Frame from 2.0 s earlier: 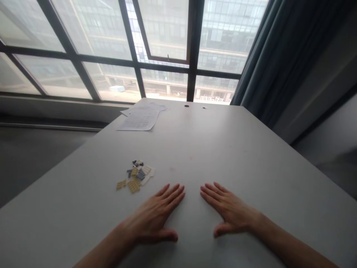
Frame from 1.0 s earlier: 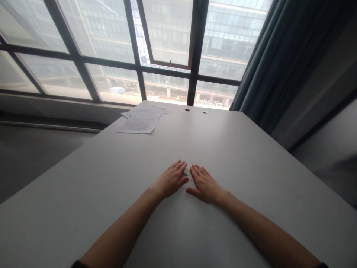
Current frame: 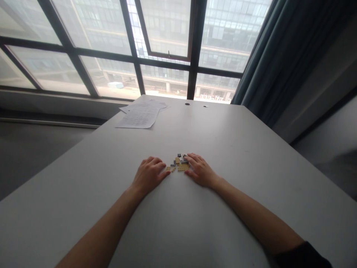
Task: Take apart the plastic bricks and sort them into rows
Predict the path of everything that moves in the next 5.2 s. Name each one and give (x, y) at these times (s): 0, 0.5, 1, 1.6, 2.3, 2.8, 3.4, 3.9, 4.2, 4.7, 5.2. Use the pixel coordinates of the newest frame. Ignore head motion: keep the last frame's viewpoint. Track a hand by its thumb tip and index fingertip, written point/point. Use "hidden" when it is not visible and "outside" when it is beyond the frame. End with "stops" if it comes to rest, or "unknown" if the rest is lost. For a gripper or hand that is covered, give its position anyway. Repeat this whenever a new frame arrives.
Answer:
long wide tan plate: (182, 168) (182, 168) (186, 167) (186, 168) (186, 168) (183, 171) (184, 172) (186, 175) (185, 177) (177, 184) (177, 186)
left hand: (169, 171)/(166, 168) (171, 171)/(173, 168) (173, 173)/(177, 169) (172, 173)/(175, 173) (175, 173)/(177, 168) (184, 178)/(183, 164) (184, 180)/(185, 167) (185, 182)/(185, 168) (185, 182)/(186, 170) (176, 191)/(181, 178) (175, 192)/(177, 185)
right hand: (186, 172)/(185, 158) (191, 175)/(188, 165) (192, 173)/(189, 164) (191, 166)/(190, 166) (192, 169)/(192, 169) (186, 176)/(188, 173) (186, 178)/(186, 172) (186, 176)/(190, 175) (185, 177)/(183, 176) (194, 175)/(190, 174) (193, 170)/(189, 166)

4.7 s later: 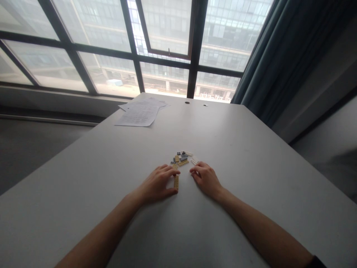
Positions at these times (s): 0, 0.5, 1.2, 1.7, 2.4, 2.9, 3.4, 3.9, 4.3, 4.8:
long narrow tan plate: (184, 163) (184, 163) (183, 166) (181, 173) stops
left hand: (175, 189)/(180, 176) (175, 190)/(177, 184) (175, 186)/(174, 178) (177, 174)/(180, 172) (181, 182)/(186, 166) (181, 180)/(182, 167) (180, 181)/(182, 168) (180, 181)/(183, 167) (181, 180)/(184, 165) (182, 180)/(184, 164)
right hand: (194, 173)/(190, 173) (192, 169)/(189, 165) (187, 163)/(187, 166) (184, 176)/(184, 175) (181, 179)/(186, 177) (183, 176)/(187, 173) (182, 179)/(187, 171) (182, 177)/(185, 173) (183, 179)/(181, 166) (184, 182)/(181, 165)

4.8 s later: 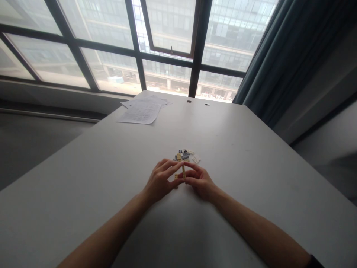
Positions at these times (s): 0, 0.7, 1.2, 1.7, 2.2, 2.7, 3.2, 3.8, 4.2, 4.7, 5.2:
long narrow tan plate: (184, 172) (184, 171) (183, 180) (180, 182) stops
long narrow tan plate: (185, 161) (185, 161) (185, 161) (185, 161) (185, 161) (185, 161) (185, 161) (184, 161) (182, 167) (183, 169) (181, 171)
left hand: (184, 178)/(186, 162) (181, 181)/(182, 164) (176, 189)/(178, 176) (176, 188)/(177, 177) (176, 188)/(178, 177) (176, 188)/(178, 177) (173, 169)/(178, 166) (171, 168)/(174, 165) (177, 170)/(179, 168) (176, 171)/(179, 171) (179, 168)/(179, 165)
right hand: (186, 180)/(183, 163) (186, 181)/(183, 166) (183, 189)/(182, 176) (181, 188)/(181, 177) (182, 188)/(180, 176) (181, 188)/(179, 176) (195, 170)/(192, 168) (189, 161)/(187, 161) (189, 167)/(187, 168) (189, 172)/(187, 174) (183, 178)/(183, 165)

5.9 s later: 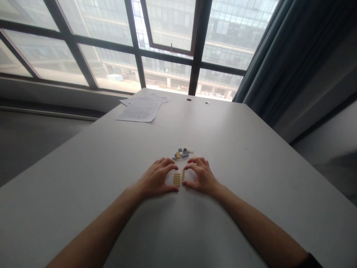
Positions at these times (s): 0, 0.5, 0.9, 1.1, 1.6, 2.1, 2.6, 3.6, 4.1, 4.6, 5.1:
short tan plate: (178, 155) (178, 155) (178, 155) (178, 155) (178, 155) (178, 155) (178, 155) (178, 154) (179, 154) (179, 160) (184, 166)
left hand: (177, 189)/(178, 170) (176, 187)/(178, 175) (176, 186)/(179, 174) (176, 186)/(179, 174) (174, 173)/(173, 163) (167, 165)/(170, 160) (168, 165)/(169, 162) (167, 164)/(170, 158) (168, 165)/(170, 159) (175, 165)/(177, 157) (179, 169)/(181, 167)
right hand: (185, 184)/(185, 170) (183, 187)/(183, 174) (182, 188)/(182, 174) (182, 189)/(182, 174) (184, 178)/(185, 166) (195, 164)/(195, 157) (193, 150)/(192, 149) (180, 159)/(179, 150) (179, 157)/(176, 151) (183, 157)/(177, 162) (183, 172)/(184, 161)

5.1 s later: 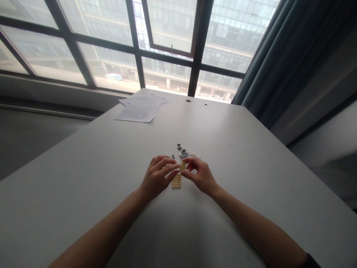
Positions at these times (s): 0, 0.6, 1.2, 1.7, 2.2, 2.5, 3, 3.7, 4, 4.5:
short tan plate: (183, 167) (184, 178) stops
narrow gray brick: hidden (185, 156) (185, 156) (185, 156) (185, 156) (185, 156) (179, 172) (182, 172) (179, 176) (188, 178)
left hand: (178, 170)/(179, 168) (176, 193)/(178, 173) (177, 188)/(178, 177) (176, 188)/(179, 177) (168, 167)/(168, 161) (168, 166)/(169, 163) (177, 172)/(179, 170) (177, 173)/(180, 171) (177, 175)/(179, 174) (178, 182)/(180, 176)
right hand: (182, 173)/(183, 162) (185, 184)/(183, 174) (184, 184)/(183, 174) (183, 185)/(182, 174) (197, 163)/(195, 156) (187, 157)/(185, 156) (181, 174)/(181, 172) (183, 176)/(185, 167) (179, 182)/(176, 171) (187, 185)/(187, 174)

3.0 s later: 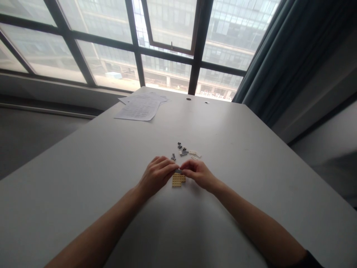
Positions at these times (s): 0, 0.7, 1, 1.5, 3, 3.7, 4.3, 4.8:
narrow gray brick: (180, 170) (182, 171) (180, 174) (188, 176) stops
small tan plate: hidden hidden hidden hidden hidden (167, 163) (183, 170) (183, 171)
left hand: (177, 171)/(179, 169) (178, 171)/(180, 170) (177, 173)/(179, 173) (179, 181)/(180, 174) (167, 161)/(167, 162) (166, 163)/(169, 157) (181, 172)/(182, 166) (181, 175)/(183, 169)
right hand: (181, 172)/(181, 170) (183, 174)/(185, 166) (179, 181)/(177, 169) (187, 184)/(187, 173) (186, 148)/(180, 142) (193, 157)/(185, 152) (186, 169)/(179, 167) (182, 175)/(183, 166)

